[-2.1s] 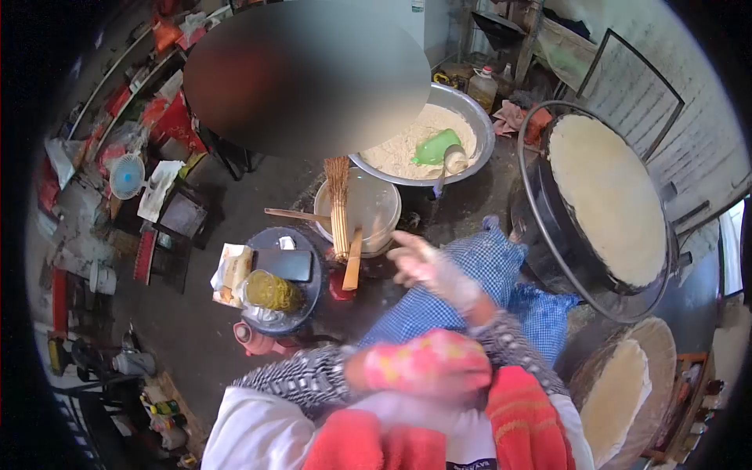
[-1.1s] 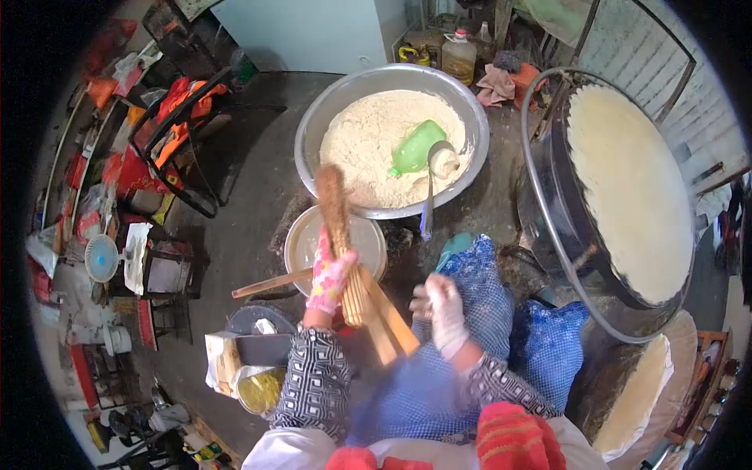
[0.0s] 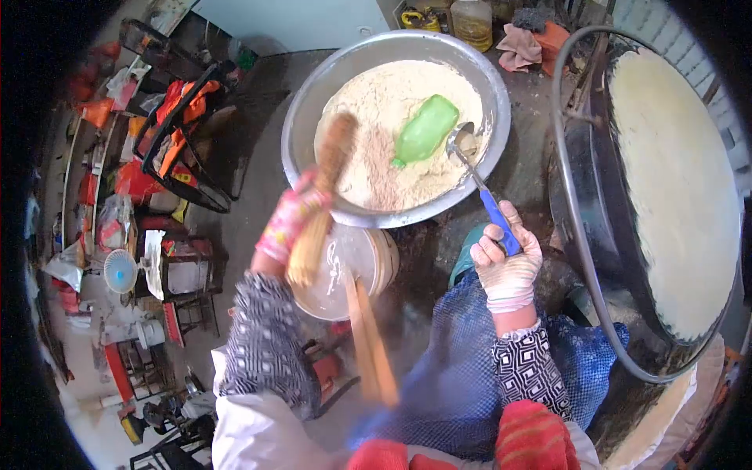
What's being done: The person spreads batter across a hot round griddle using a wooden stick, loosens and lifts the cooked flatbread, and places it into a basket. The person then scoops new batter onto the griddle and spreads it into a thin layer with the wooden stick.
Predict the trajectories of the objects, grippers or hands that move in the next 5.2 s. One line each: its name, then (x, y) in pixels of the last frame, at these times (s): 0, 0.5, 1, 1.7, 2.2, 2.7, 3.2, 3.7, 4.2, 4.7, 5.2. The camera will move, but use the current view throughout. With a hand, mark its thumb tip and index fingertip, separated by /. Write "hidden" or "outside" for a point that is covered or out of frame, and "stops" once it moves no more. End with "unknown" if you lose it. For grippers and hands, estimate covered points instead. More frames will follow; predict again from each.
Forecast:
straw hand brush: (322, 197) (367, 249) (294, 306) (299, 318) (292, 278) stops
long flat wooden stick: (377, 343) (377, 343) (358, 345) (451, 378) (461, 307) (421, 303) (433, 274) (456, 299) (450, 294) (442, 310) (446, 298)
metal ladle with blue handle: (479, 186) (473, 191) (434, 193) stops
left hand: (323, 191)/(324, 173) (373, 270)/(356, 231) (310, 324)/(277, 302) (308, 344)/(271, 323) (306, 284)/(277, 267) (431, 294)/(432, 293) (447, 290)/(439, 290) (414, 303)/(408, 315) (429, 318)/(423, 314) (412, 298)/(406, 303) (407, 277)/(407, 274)
right hand: (524, 227)/(509, 205) (503, 226)/(491, 206) (364, 391)/(370, 361) outside/(549, 463) (524, 381)/(519, 360) (425, 377)/(425, 360) (454, 358)/(451, 347) (495, 397)/(490, 385) (484, 380)/(482, 368) (483, 399)/(483, 381) (481, 390)/(483, 370)

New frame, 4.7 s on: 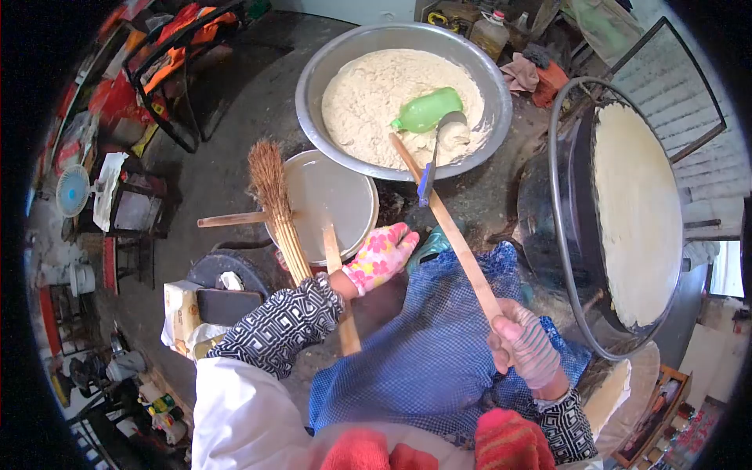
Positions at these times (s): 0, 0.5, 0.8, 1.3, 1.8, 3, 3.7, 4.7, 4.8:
long flat wooden stick: (458, 243) (456, 237) (478, 237) (460, 252) (465, 250) (465, 254) (631, 379) (646, 377) (638, 352)
green plastic scoop: (429, 110) (429, 110) (429, 110) (433, 109) (446, 96) (393, 88) stops
left hand: (418, 239)/(407, 245) (414, 220)/(409, 221) (389, 134)/(380, 129) (403, 129)/(393, 125) (435, 89)/(420, 81) (260, 121)/(351, 118) (631, 242)/(638, 214) (641, 372)/(663, 352) (631, 343)/(649, 322)
right hand: (501, 317)/(489, 310) (494, 314)/(483, 306) (529, 319)/(515, 321) (527, 352)/(512, 349) (521, 334)/(501, 338) (499, 389)/(504, 381) (545, 445)/(545, 442) (606, 431)/(608, 414) (614, 413)/(612, 395)

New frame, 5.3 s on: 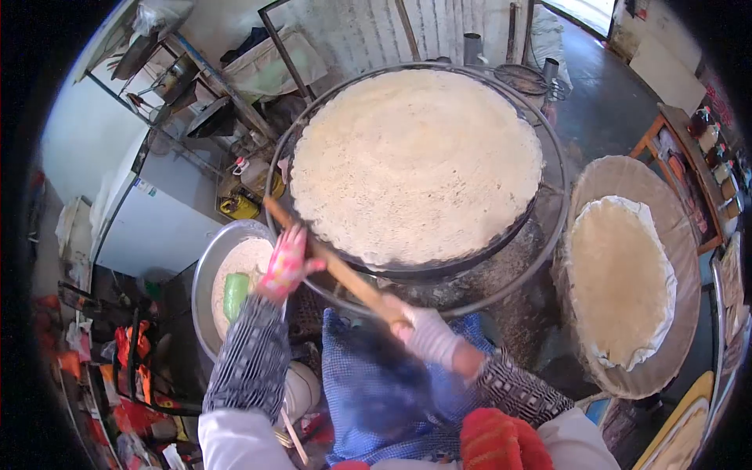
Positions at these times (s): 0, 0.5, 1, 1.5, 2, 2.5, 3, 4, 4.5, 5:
long flat wooden stick: (338, 268) (377, 282) (472, 284) (467, 250) (326, 260) (509, 269) (357, 235) (399, 193) (346, 288) (442, 215)
left hand: (325, 267)/(304, 228) (366, 315)/(347, 302) (462, 372)/(449, 331) (464, 245)/(448, 207) (320, 256)/(300, 220) (505, 265)/(505, 220) (350, 225)/(334, 196) (393, 170)/(380, 153) (347, 292)/(319, 248) (436, 192)/(423, 172)
right hand: (397, 324)/(389, 297) (451, 362)/(446, 339) (517, 404)/(516, 385) (508, 343)/(491, 328) (380, 317)/(374, 298) (517, 374)/(518, 353) (409, 325)/(399, 303) (438, 253)/(427, 245) (418, 372)/(415, 349) (481, 295)/(469, 281)

